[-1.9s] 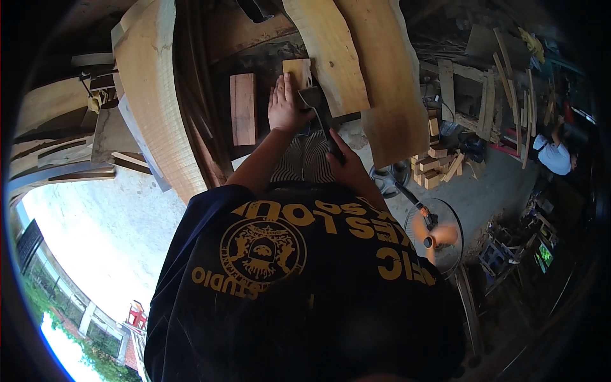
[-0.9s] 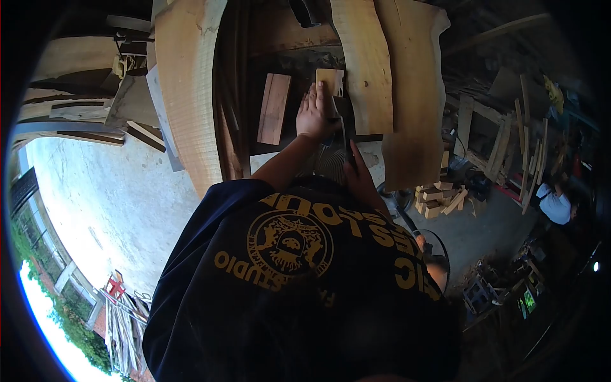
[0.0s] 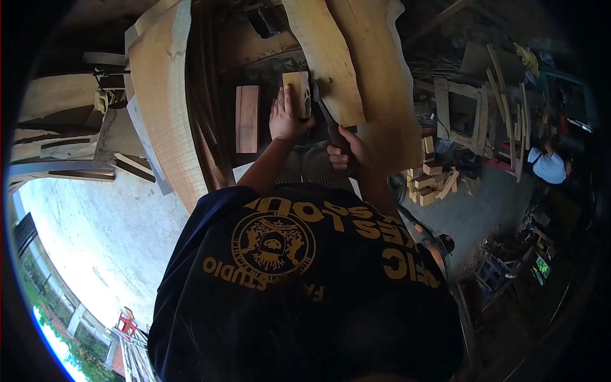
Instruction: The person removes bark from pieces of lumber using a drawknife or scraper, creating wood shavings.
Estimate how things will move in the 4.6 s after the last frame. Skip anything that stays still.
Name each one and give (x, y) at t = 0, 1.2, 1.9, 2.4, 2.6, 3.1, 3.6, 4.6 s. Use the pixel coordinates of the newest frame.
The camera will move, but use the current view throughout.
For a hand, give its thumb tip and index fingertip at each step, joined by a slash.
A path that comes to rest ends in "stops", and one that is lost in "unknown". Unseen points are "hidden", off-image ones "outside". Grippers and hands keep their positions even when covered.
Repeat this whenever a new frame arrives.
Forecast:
wide-bladed scraper with dark handle: (328, 122) (412, 158) (396, 156) (396, 128) (390, 82) (393, 99) (403, 118) (395, 131)
long narrow pale live-edge plank: (324, 46) (332, 40) (367, 83) (367, 75) stops
left hand: (312, 117)/(285, 84) (334, 70)/(329, 69) (358, 98)/(350, 107) (356, 61)/(343, 44) stops
right hand: (340, 128)/(329, 135) (408, 176)/(410, 163) (398, 184)/(404, 164) (396, 153)/(401, 134) (391, 111)/(393, 92) (392, 125)/(397, 104) (405, 141)/(408, 121) (396, 156)/(399, 139)

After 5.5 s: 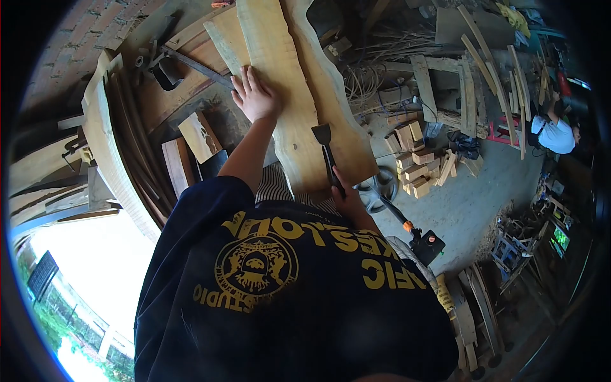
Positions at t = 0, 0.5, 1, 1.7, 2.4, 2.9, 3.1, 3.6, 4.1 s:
wide-bladed scraper with dark handle: (328, 158) (326, 151) (339, 152) (333, 170) (331, 174) (324, 141) (322, 135) (314, 130) (319, 121)
right hand: (332, 186)/(334, 165) (326, 183)/(328, 160) (354, 168)/(349, 194) (336, 196)/(337, 176) (331, 199)/(334, 177) (328, 171)/(328, 148) (325, 167)/(326, 144) (309, 159)/(314, 136) (318, 152)/(322, 128)

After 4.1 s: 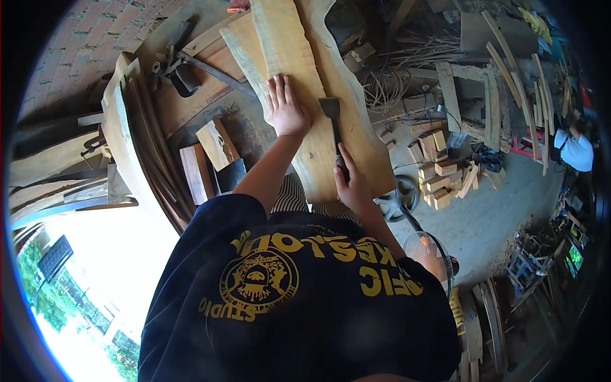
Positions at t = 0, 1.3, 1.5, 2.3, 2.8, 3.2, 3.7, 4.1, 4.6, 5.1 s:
wide-bladed scraper with dark handle: (337, 135) (322, 107) (315, 94) (329, 92) (314, 87) (319, 55) (332, 139) (330, 165) (332, 133) (321, 94)
left hand: (298, 102)/(283, 77) (299, 101)/(283, 77) (301, 98)/(284, 76) (301, 99)/(284, 75) (302, 96)/(284, 74) (303, 99)/(285, 75) (311, 94)/(302, 68) (314, 46)/(315, 39) (285, 63)/(263, 50) (283, 72)/(267, 56)
right hand: (335, 167)/(340, 142) (317, 138)/(324, 112) (310, 127)/(317, 102) (335, 97)/(324, 97) (309, 117)/(315, 92) (319, 59)/(321, 47) (332, 176)/(336, 151) (337, 199)/(338, 176) (334, 168)/(338, 144) (326, 126)/(327, 102)

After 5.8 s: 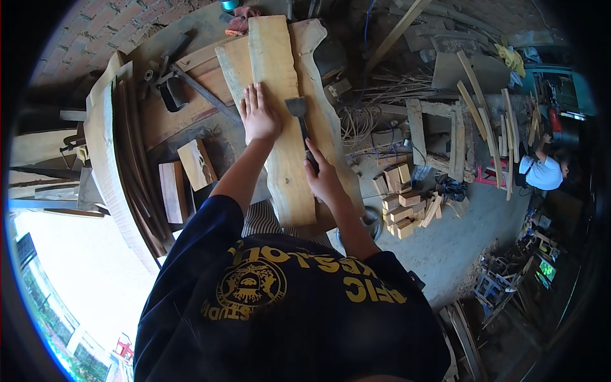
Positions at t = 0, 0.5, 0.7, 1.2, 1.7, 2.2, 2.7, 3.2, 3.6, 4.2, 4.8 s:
wide-bladed scraper with dark handle: (305, 132) (306, 131) (305, 130) (309, 137) (298, 118) (296, 97) (297, 114) (293, 92) (291, 87) (276, 47) (272, 55)
right hand: (304, 163)/(307, 140) (308, 160)/(311, 137) (306, 158)/(310, 135) (307, 161)/(312, 139) (293, 146)/(299, 123) (291, 124)/(298, 104) (294, 136)/(299, 115) (289, 118)/(294, 96) (289, 114)/(293, 92) (277, 72)/(281, 54) (273, 77)/(276, 58)

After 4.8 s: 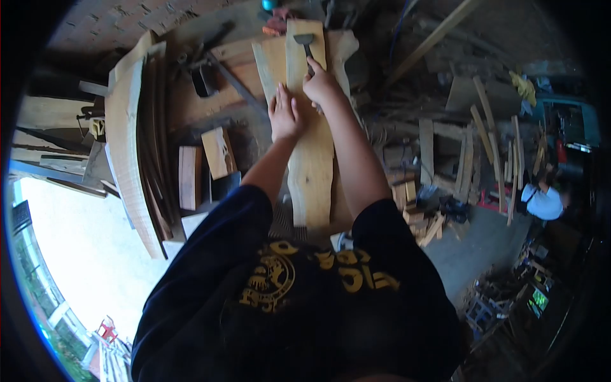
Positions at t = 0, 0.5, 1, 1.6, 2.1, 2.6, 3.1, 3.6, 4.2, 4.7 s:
wide-bladed scraper with dark handle: (309, 58) (321, 231) (347, 244) (344, 244) (342, 243) (329, 234) (324, 128) (325, 110) (320, 85) (320, 80)
long narrow pale live-edge plank: (309, 117) (309, 117) (309, 117) (292, 123) (301, 137) (313, 135) stops
left hand: (294, 100)/(280, 84) (303, 100)/(291, 81) (306, 205)/(288, 193) (273, 224)/(269, 218) (298, 242)/(301, 239) (295, 203)/(286, 192) (294, 194)/(283, 185) (294, 198)/(283, 192) stops
right hand: (308, 80)/(311, 62) (319, 259)/(325, 238) (336, 266)/(350, 255) (334, 268)/(343, 258) (332, 270)/(339, 261) (324, 260)/(334, 242) (318, 152)/(323, 134) (319, 128)/(324, 111) (315, 105)/(320, 89) (313, 100)/(320, 84)

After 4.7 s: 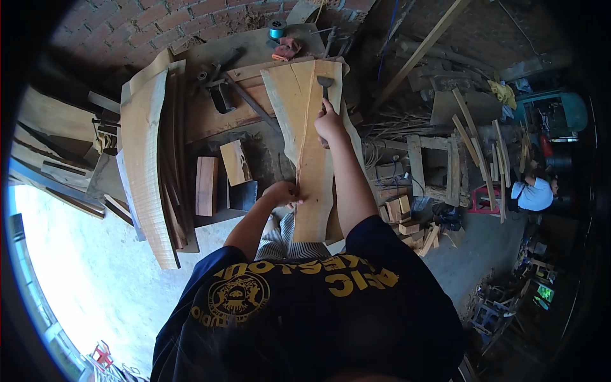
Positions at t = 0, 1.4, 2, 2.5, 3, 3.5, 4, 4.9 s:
wide-bladed scraper with dark handle: (326, 98) (324, 119) (319, 244) (320, 237) (312, 236) (310, 231) (308, 246) (337, 229)
long narrow pale live-edge plank: (317, 145) (318, 147) (319, 151) (319, 152) (319, 152) (320, 150) (305, 166) (332, 151)
left hand: (303, 204)/(295, 199) (303, 202)/(297, 196) (298, 192)/(299, 189) (294, 214)/(290, 212) (305, 230)/(299, 227) (306, 226)/(298, 221) (282, 241)/(277, 237) (326, 241)/(313, 211)
right hand: (321, 114)/(325, 102) (321, 137)/(324, 123) (320, 268)/(322, 250) (318, 265)/(323, 246) (310, 261)/(311, 244) (309, 257)/(310, 241) (311, 280)/(310, 260) (330, 255)/(340, 238)

